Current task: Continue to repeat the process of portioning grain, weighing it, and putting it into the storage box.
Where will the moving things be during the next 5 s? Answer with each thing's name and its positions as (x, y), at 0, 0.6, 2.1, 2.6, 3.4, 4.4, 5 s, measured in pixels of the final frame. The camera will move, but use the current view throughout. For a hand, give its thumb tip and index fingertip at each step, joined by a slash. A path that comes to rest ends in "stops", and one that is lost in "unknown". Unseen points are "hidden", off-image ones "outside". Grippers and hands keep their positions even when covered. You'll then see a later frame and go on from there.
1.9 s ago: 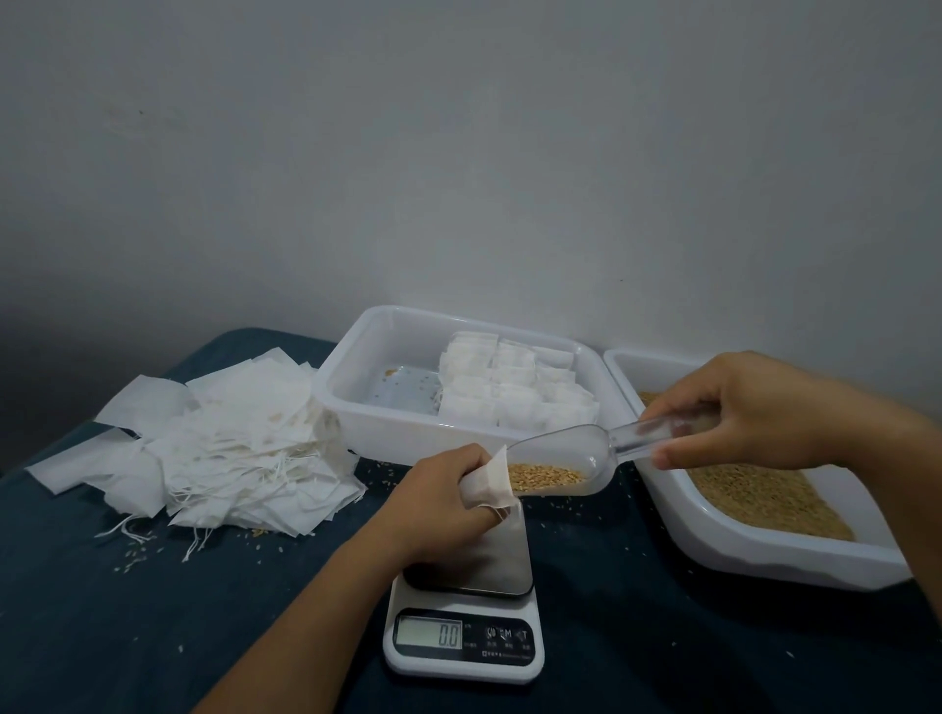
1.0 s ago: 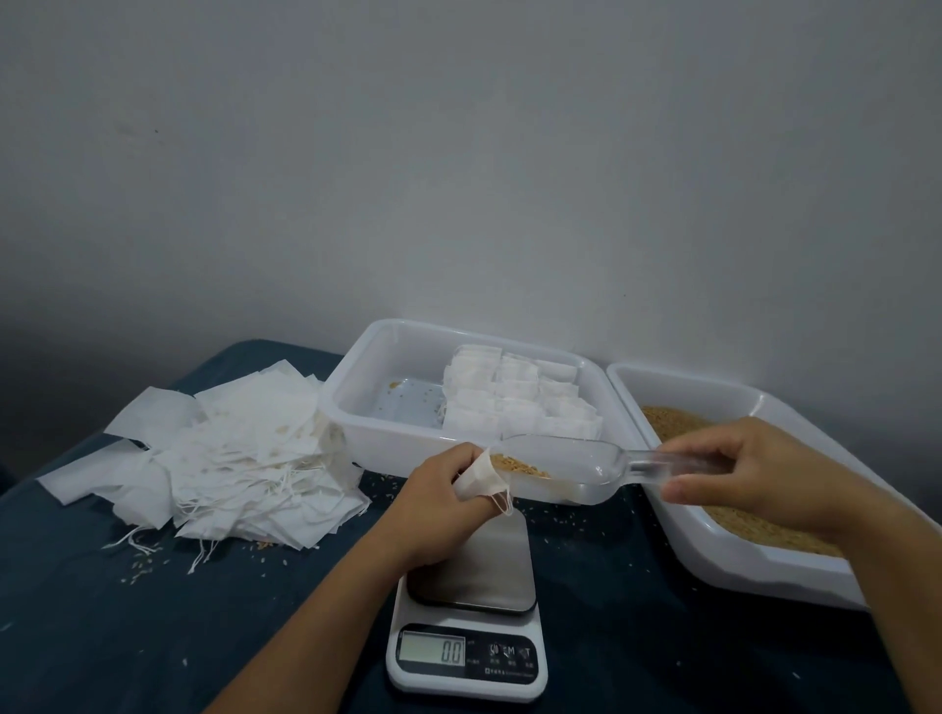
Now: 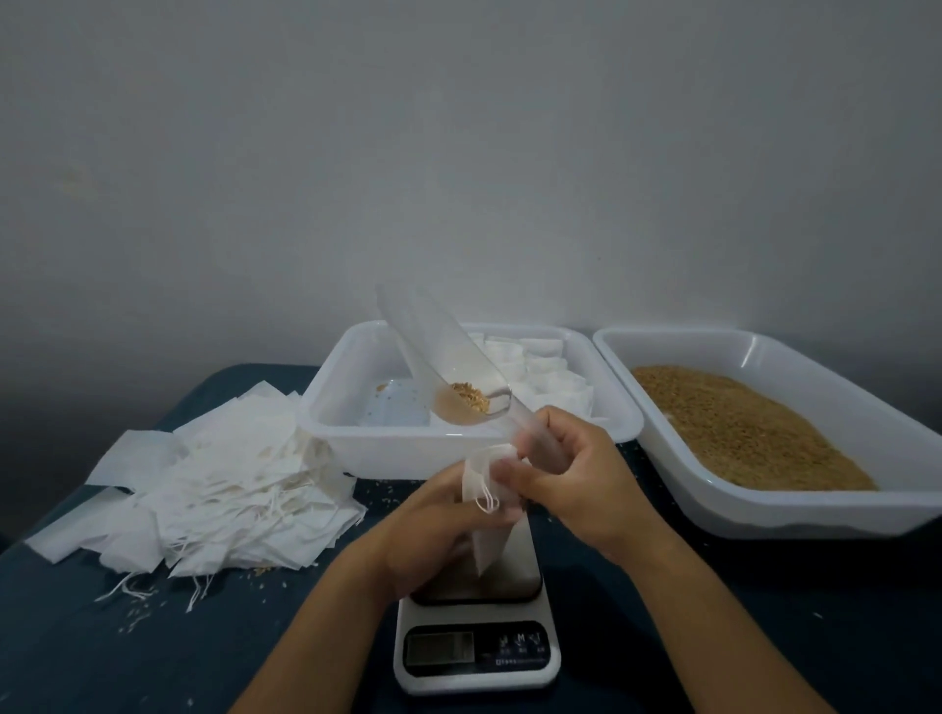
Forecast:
clear plastic scoop: (459, 380) (489, 393) (521, 402) (522, 400) (548, 374) (572, 361) (569, 365)
white drawstring sachet: (490, 506) (495, 484) (477, 525) (477, 525) (473, 440) (473, 385) hidden
left hand: (527, 506)/(535, 479) (482, 450)/(500, 465) (377, 466)/(380, 463) (430, 463)/(430, 464) (471, 403)/(482, 397) (456, 350)/(469, 359) (451, 395)/(457, 402)
right hand: (491, 462)/(516, 457) (509, 472)/(536, 470) (544, 450)/(557, 454) (544, 450)/(557, 454) (562, 439)/(575, 442) (584, 430)/(591, 433) (579, 432)/(593, 426)

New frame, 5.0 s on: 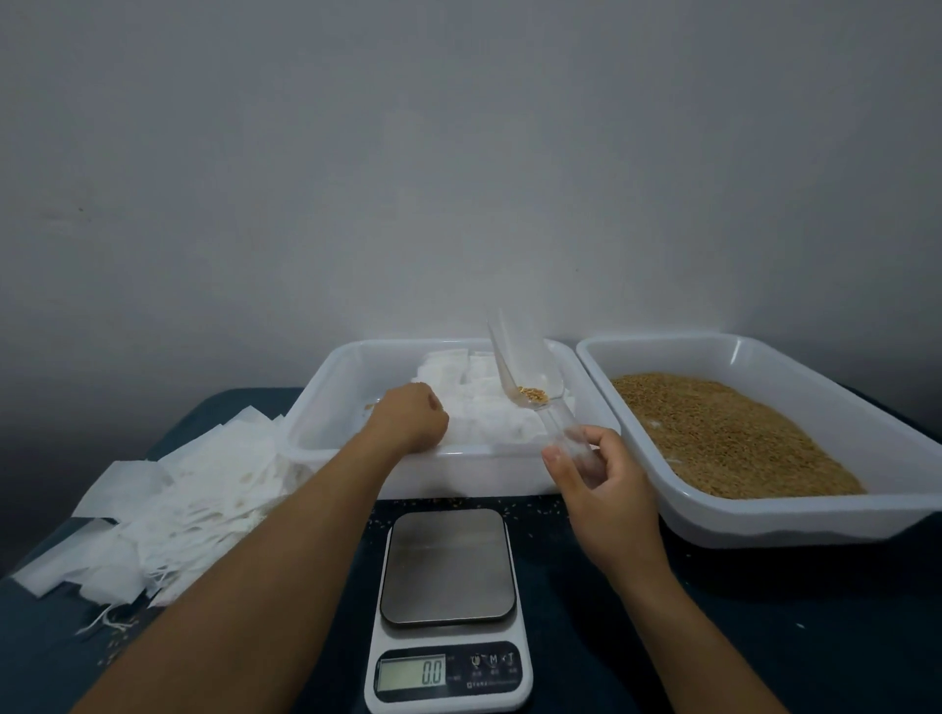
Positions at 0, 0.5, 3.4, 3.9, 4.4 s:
clear plastic scoop: (531, 383) (606, 377) (705, 446) stops
white drawstring sachet: hidden hidden (235, 515) (413, 456) (457, 489)
left hand: (430, 413)/(436, 420) (389, 488)/(387, 496) unknown
right hand: (547, 447)/(563, 441) (618, 415)/(629, 371) (247, 493)/(234, 482) (449, 453)/(436, 434) (489, 488)/(484, 471)

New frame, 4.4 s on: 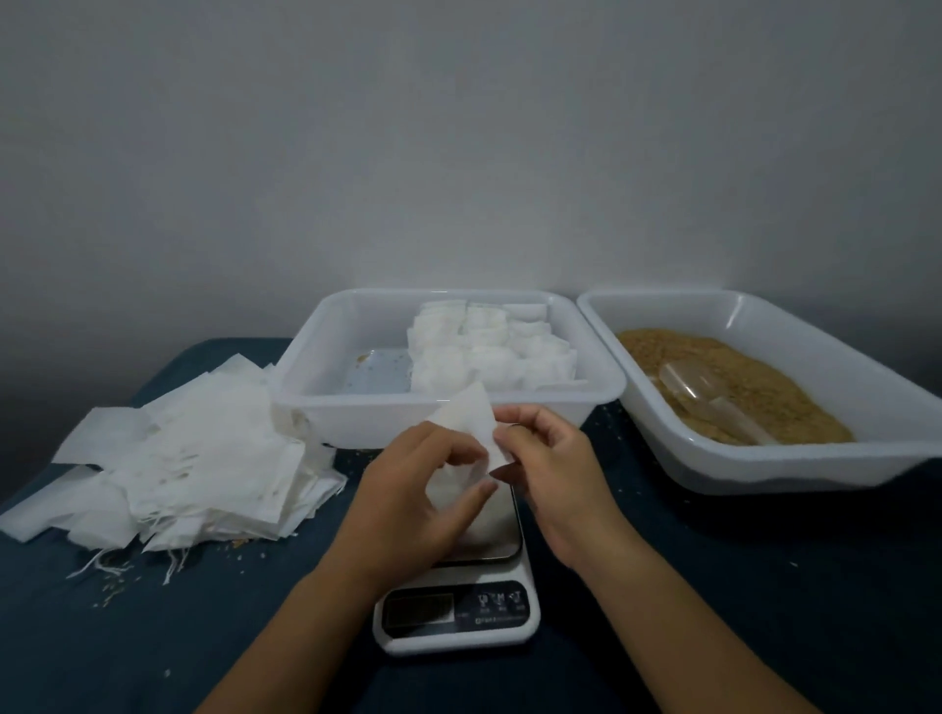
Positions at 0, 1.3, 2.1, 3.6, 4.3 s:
white drawstring sachet: (464, 434) (472, 474) (456, 458) (490, 439) (473, 459)
left hand: (491, 480)/(480, 458) (464, 452)/(477, 430) (467, 451)/(430, 445) (514, 459)/(520, 419) (490, 500)/(511, 480)
right hand: (496, 433)/(491, 416) (470, 446)/(466, 405) (472, 449)/(479, 391) (492, 437)/(491, 446) (490, 470)/(481, 476)

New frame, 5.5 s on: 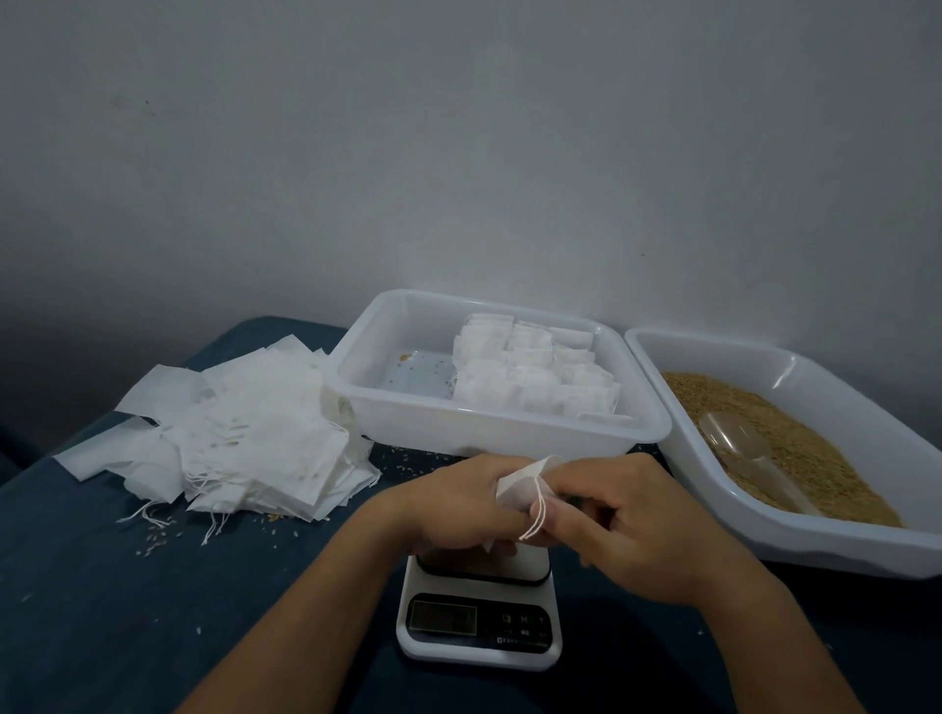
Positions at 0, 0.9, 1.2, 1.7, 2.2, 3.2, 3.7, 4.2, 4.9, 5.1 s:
clear plastic scoop: (751, 458) (741, 447) (749, 452) (782, 473) (704, 420) (743, 350) (625, 410) (618, 435) (601, 429) (597, 423)
white drawstring sachet: (523, 492) (525, 471) (534, 476) (534, 476) (529, 477) (513, 456) (490, 440) (495, 450) (510, 464) (509, 462)
left hand: (551, 520)/(558, 510) (559, 485)/(531, 479) (561, 496)/(530, 483) (556, 492)/(528, 483) (552, 494)/(520, 482) (541, 471)/(516, 463) (517, 449)/(499, 443) (519, 458)/(500, 448) (532, 473)/(517, 462) (530, 471)/(521, 457)
right hand: (534, 496)/(521, 506) (755, 469)/(772, 469) (771, 466)/(779, 477) (825, 460)/(861, 484) (702, 420)/(718, 449) (764, 371)/(753, 395) (689, 435)/(668, 415) (683, 441)/(653, 414) (646, 421)/(620, 412) (639, 410)/(614, 403)

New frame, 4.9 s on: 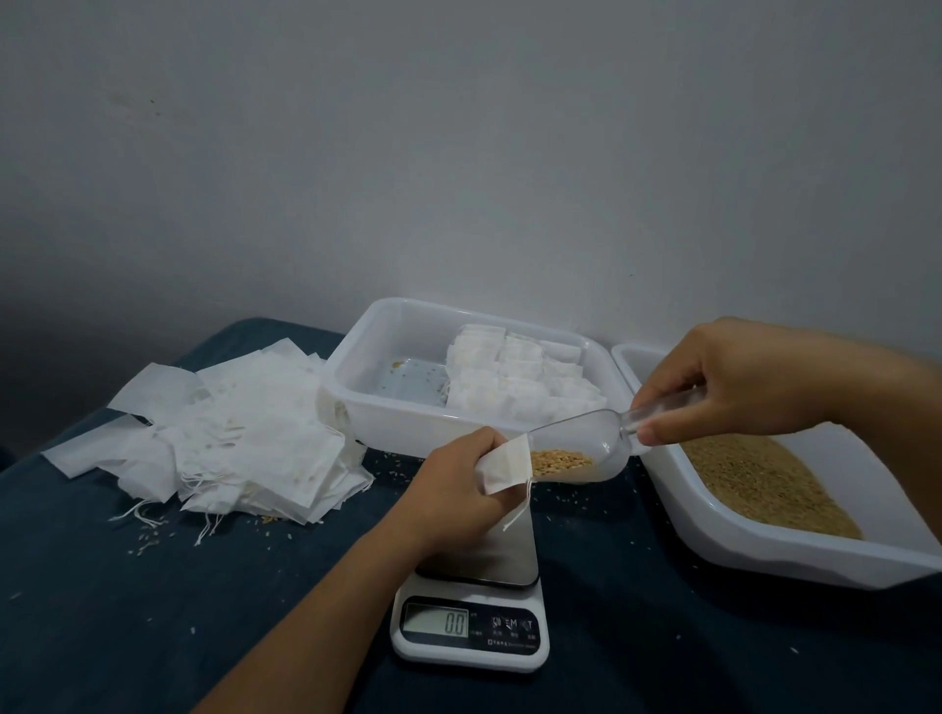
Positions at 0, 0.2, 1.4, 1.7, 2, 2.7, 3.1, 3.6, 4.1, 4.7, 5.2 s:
clear plastic scoop: (596, 440) (593, 434) (554, 359) (583, 354) (588, 357) (524, 408) (542, 408) (570, 407) (561, 408) (493, 416) (495, 417)
white drawstring sachet: (503, 471) (502, 470) (501, 476) (522, 457) (520, 457) (493, 501) (484, 508) (484, 508) (484, 508) (489, 505) (492, 508)
left hand: (524, 481)/(511, 469) (523, 479)/(514, 465) (542, 481)/(569, 457) (522, 439)/(546, 436) (528, 451)/(535, 450) (474, 490)/(484, 482) (448, 459)/(447, 439) (400, 443)/(395, 435) (430, 441)/(424, 465) (471, 459)/(460, 465) (481, 458)/(476, 463)
right hand: (638, 434)/(612, 424) (632, 423)/(607, 416) (535, 443)/(564, 446) (552, 429)/(575, 437) (556, 428)/(579, 440) (512, 483)/(533, 485) (537, 465)/(560, 477) (566, 454)/(578, 470) (560, 457)/(570, 470) (504, 470)/(507, 443) (505, 476)/(514, 470)

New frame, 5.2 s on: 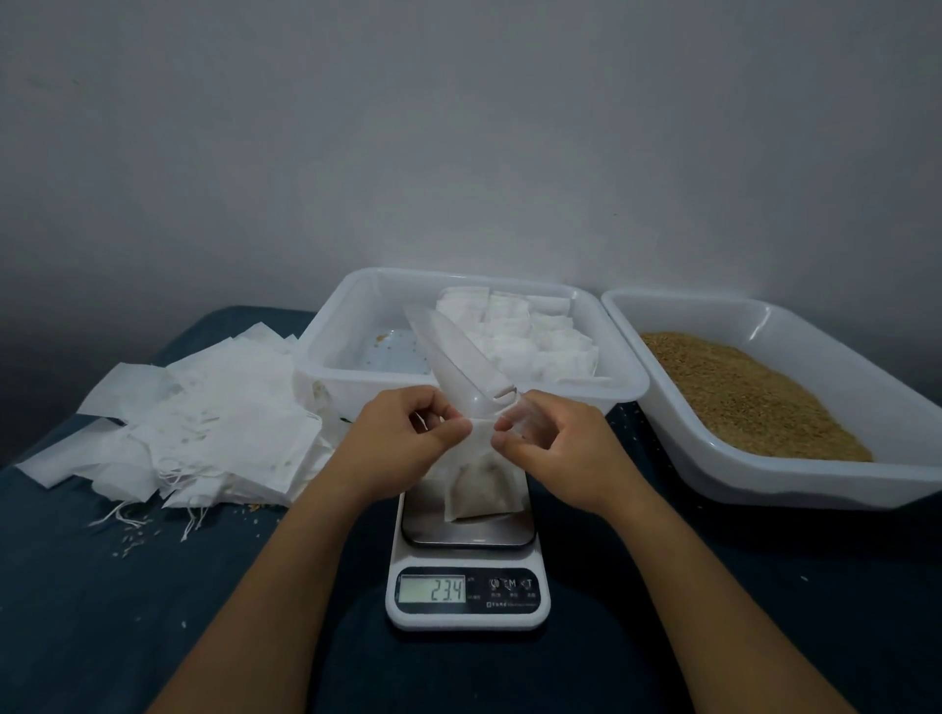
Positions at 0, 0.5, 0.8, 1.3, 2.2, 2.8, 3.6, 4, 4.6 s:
clear plastic scoop: (475, 378) (480, 375) (495, 339) (486, 338) (486, 375) (671, 296) (699, 396) (707, 319) (589, 403)
white drawstring sachet: (481, 471) (482, 468) (483, 437) (470, 424) (480, 444) (484, 430) (476, 432) (475, 426) (460, 422)
left hand: (467, 422)/(460, 428) (488, 429)/(474, 413) (514, 464)/(507, 444) (496, 440)/(492, 441) (511, 441)/(499, 474) (503, 433)/(488, 448) (499, 438)/(478, 442) (499, 435)/(475, 422) (484, 424)/(475, 423)
right hand: (492, 437)/(500, 430) (494, 427)/(506, 425) (508, 396)/(511, 393) (500, 398)/(495, 373) (501, 427)/(512, 423) (683, 316)/(693, 334) (702, 400)/(728, 423) (722, 337)/(731, 342) (655, 431)/(639, 391)

